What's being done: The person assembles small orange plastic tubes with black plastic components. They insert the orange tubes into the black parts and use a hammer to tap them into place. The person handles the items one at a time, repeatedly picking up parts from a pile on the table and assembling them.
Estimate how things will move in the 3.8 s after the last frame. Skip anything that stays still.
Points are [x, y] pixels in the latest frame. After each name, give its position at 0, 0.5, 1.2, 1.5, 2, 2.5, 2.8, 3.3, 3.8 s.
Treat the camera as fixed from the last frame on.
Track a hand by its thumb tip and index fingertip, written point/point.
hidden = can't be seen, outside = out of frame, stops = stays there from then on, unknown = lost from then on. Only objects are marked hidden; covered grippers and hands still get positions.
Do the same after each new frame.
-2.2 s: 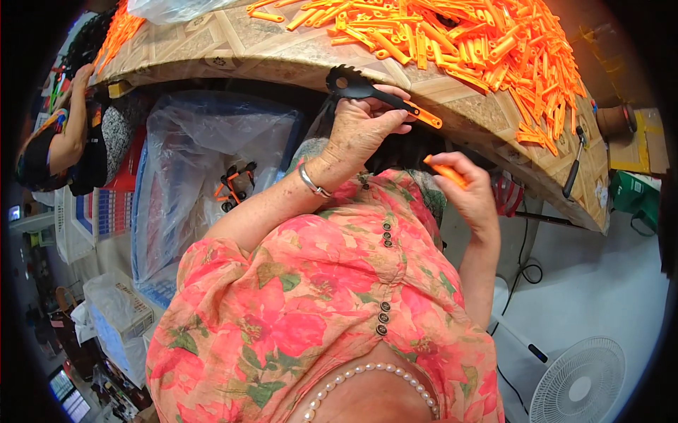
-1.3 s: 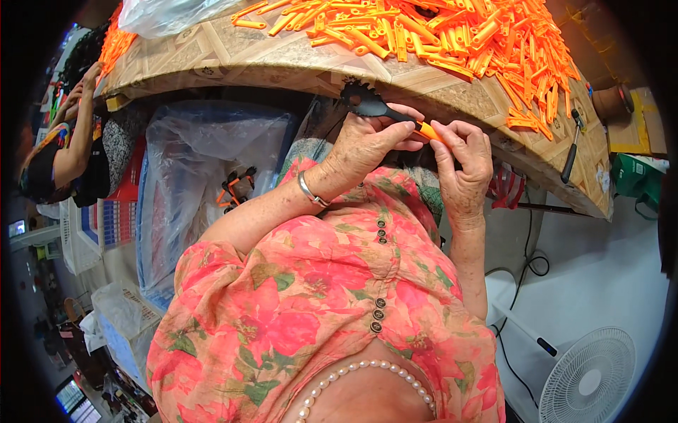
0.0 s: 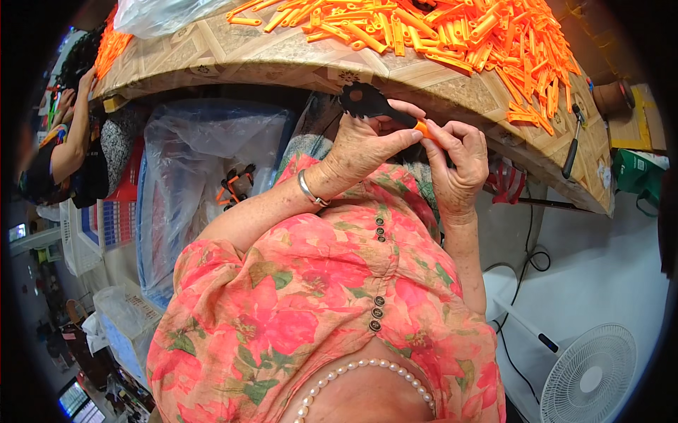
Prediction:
black plastic pasta spoon head: [371, 104] [368, 105] [371, 100] [374, 98] [375, 163] [385, 125] [383, 121] [382, 126] [385, 119]
flat orange handle half: [429, 133] [436, 139] [436, 141] [428, 148] [444, 137] [410, 80] [409, 69] [416, 72] [413, 67]
rounded orange handle half: [431, 134] [438, 140] [438, 140] [431, 147] [445, 137] [411, 79] [410, 68] [417, 71] [414, 66]
small black-handled hammer: [574, 143] [574, 143] [574, 143] [574, 143] [574, 143] [574, 143] [589, 151] [452, 111] [450, 96]
left hand: [416, 133]/[422, 114] [417, 138]/[423, 122] [419, 138]/[427, 122] [415, 141]/[422, 128] [409, 133]/[436, 134] [398, 116]/[404, 105] [396, 103]/[405, 100] [401, 102]/[413, 101] [402, 94]/[413, 95]
right hand: [425, 138]/[430, 122] [429, 139]/[435, 125] [429, 140]/[433, 132] [420, 146]/[424, 145] [451, 140]/[447, 123] [565, 137]/[579, 131] [581, 154]/[586, 147] [467, 149]/[469, 114] [464, 143]/[467, 105]

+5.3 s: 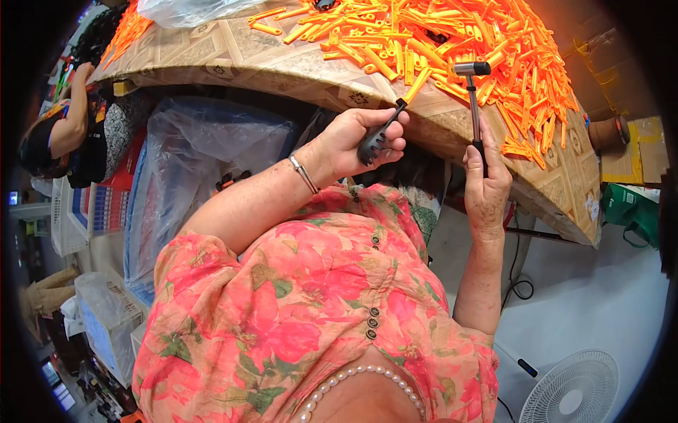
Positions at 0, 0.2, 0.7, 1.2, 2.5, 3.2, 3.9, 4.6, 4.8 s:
black plastic pasta spoon head: [375, 140] [358, 145] [373, 142] [235, 153] hidden hidden hidden hidden hidden
flat orange handle half: [416, 85] [407, 85] [405, 95] [218, 113] hidden hidden hidden hidden hidden
rounded orange handle half: [418, 86] [410, 86] [406, 94] [219, 110] hidden hidden hidden hidden hidden
small black-handled hammer: [476, 116] [465, 129] [442, 125] [573, 168] [558, 160] stops
flat orange handle half: hidden hidden hidden [263, 74] hidden hidden hidden [212, 124] [278, 107]
left hand: [390, 110]/[402, 118] [378, 110]/[386, 117] [390, 114]/[397, 121] [229, 133]/[235, 123] [233, 193]/[237, 192] [266, 196]/[258, 192] [275, 200]/[272, 195] [217, 137]/[215, 128] [292, 108]/[290, 91]
right hand: [471, 148]/[481, 118] [462, 162]/[473, 132] [443, 161]/[449, 130] [554, 174]/[567, 169] [354, 95]/[336, 68] [250, 69]/[233, 68] [269, 69]/[248, 72] [221, 93]/[207, 88] [304, 105]/[293, 86]

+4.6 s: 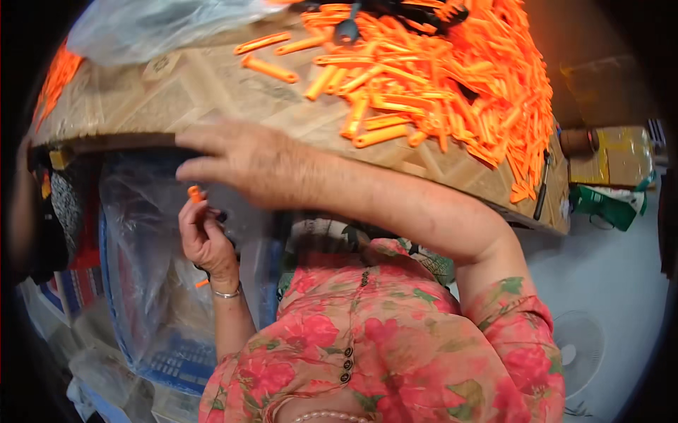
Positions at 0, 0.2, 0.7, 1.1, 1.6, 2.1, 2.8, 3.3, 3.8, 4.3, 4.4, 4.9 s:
flat orange handle half: [196, 195] [325, 200] [482, 204] [481, 203] [483, 202] [503, 200] [501, 214] [488, 218] [489, 220] [486, 229] [487, 229] [479, 230]
black plastic pasta spoon head: [347, 29] [347, 29] [347, 29] [347, 29] [347, 29] [358, 16] [465, 182] [478, 202] [472, 188] [462, 195] stops
left hand: [207, 211]/[203, 200] [331, 191]/[325, 167] [477, 200]/[480, 192] [476, 196]/[480, 190] [485, 199]/[485, 195] [374, 32]/[351, 15] [462, 183]/[458, 169] [487, 212]/[488, 199] [482, 198]/[482, 190] [479, 213]/[479, 204] [479, 214]/[479, 205] [478, 220]/[478, 213]
right hand: [228, 177]/[202, 169] [366, 202]/[355, 181] [496, 214]/[503, 201] [514, 190]/[518, 177] [494, 209]/[504, 191] [501, 209]/[507, 192] [505, 217]/[505, 213] [493, 222]/[491, 215] [490, 223]/[495, 212] [481, 224]/[486, 218] [482, 225]/[487, 220] [473, 225]/[475, 221]

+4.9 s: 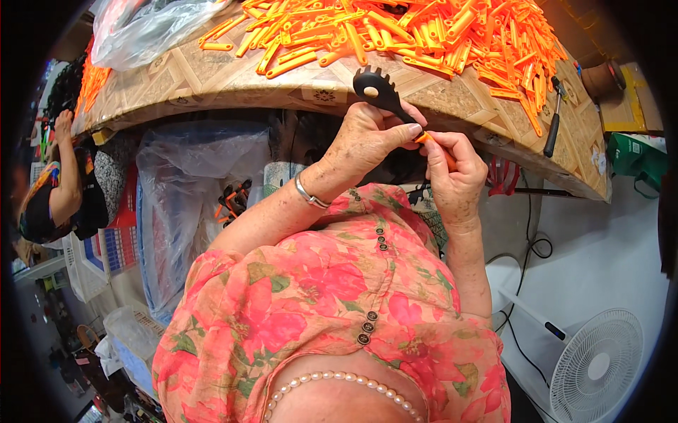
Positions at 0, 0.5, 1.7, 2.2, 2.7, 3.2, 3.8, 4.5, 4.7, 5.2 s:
flat orange handle half: [439, 149] [442, 150] [415, 163] [413, 128] [398, 97] [412, 105] [415, 112] [427, 148] [428, 154] [433, 168]
black plastic pasta spoon head: [383, 95] [379, 92] [358, 191] [368, 176] [376, 161] [384, 166] [378, 171] [368, 193] [365, 199] [363, 212]
rounded orange handle half: hidden hidden hidden [504, 94] [504, 94] [504, 94] [480, 100] [433, 159] [428, 169] [433, 177]
left hand: [419, 128]/[423, 122] [413, 127]/[421, 118] [404, 171]/[407, 179] [400, 146]/[408, 150] [392, 121]/[400, 123] [402, 128]/[410, 130] [406, 135]/[411, 136] [408, 171]/[412, 170] [408, 178]/[412, 173] [411, 189]/[417, 181]
right hand: [427, 142]/[431, 137] [433, 138]/[433, 130] [421, 165]/[418, 148] [437, 132]/[436, 108] [511, 108]/[515, 96] [519, 81]/[519, 71] [484, 110]/[486, 100] [447, 162]/[440, 147] [442, 171]/[434, 157] [441, 182]/[432, 168]

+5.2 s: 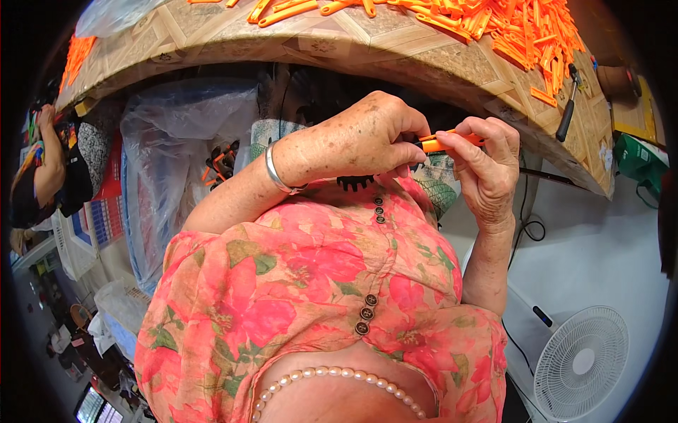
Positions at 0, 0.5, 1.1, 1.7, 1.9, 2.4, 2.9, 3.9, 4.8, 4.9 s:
flat orange handle half: [443, 134] [440, 140] [437, 141] [437, 144] [435, 144] [431, 149] [428, 152] [426, 157] stops
black plastic pasta spoon head: [361, 177] [355, 178] [357, 176] [349, 180] [344, 178] [338, 179] [342, 178] [349, 176] [358, 173] [359, 175]
rounded orange handle half: [449, 143] [446, 146] [453, 148] [441, 148] [437, 151] [433, 153] [430, 156] [427, 161] [431, 147] [428, 150]
left hand: [417, 155]/[423, 147] [413, 158]/[420, 149] [410, 161]/[416, 157] [413, 157]/[415, 150] [409, 155]/[412, 146] [403, 158]/[408, 148] [399, 157]/[403, 148] [405, 167]/[410, 163] [411, 159]/[412, 168] [413, 161]/[414, 171]
right hand: [449, 150]/[442, 134] [447, 156]/[437, 139] [457, 160]/[445, 139] [443, 160]/[429, 142] [442, 153]/[438, 127] [428, 157]/[426, 142] [424, 158]/[429, 154] [429, 163]/[430, 161] [431, 150]/[427, 139] [431, 154]/[427, 140]

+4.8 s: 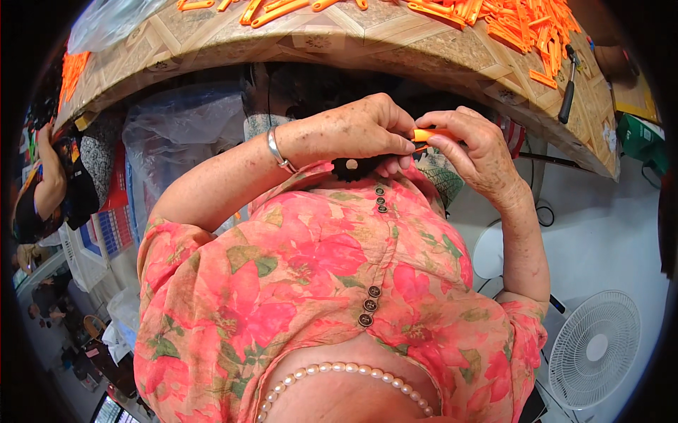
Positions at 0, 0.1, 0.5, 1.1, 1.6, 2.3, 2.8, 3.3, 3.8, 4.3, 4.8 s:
small black-handled hammer: [570, 85] [570, 85] [570, 85] [570, 85] [570, 85] [570, 85] [570, 85] [583, 97] [464, 77] [450, 73] [456, 68]
flat orange handle half: [429, 145] [427, 149] [424, 152] [437, 143] [428, 122] [421, 78] [418, 35] [424, 32] [415, 28] [412, 28] [410, 25]
black plastic pasta spoon head: [361, 166] [363, 168] [360, 171] hidden hidden [374, 86] [387, 77] [391, 80] stops
rounded orange handle half: [432, 134] [430, 138] [424, 148] [438, 148] [428, 125] [422, 82] [420, 34] [426, 31] [416, 27] [413, 27] [411, 24]
left hand: [414, 149]/[415, 158] [416, 150]/[418, 161] [417, 154]/[420, 162] [410, 154]/[413, 145] [407, 126]/[403, 121] [401, 98]/[411, 78] [401, 79]/[410, 62] [398, 64]/[413, 64] stops
right hand: [433, 138]/[429, 128] [434, 142]/[429, 129] [432, 153]/[427, 138] [427, 153]/[427, 140] [426, 129]/[435, 123] [437, 80]/[431, 67] [530, 58]/[535, 37] [572, 94]/[581, 89] [475, 133]/[477, 92] [470, 127]/[468, 82] [472, 125]/[470, 81]

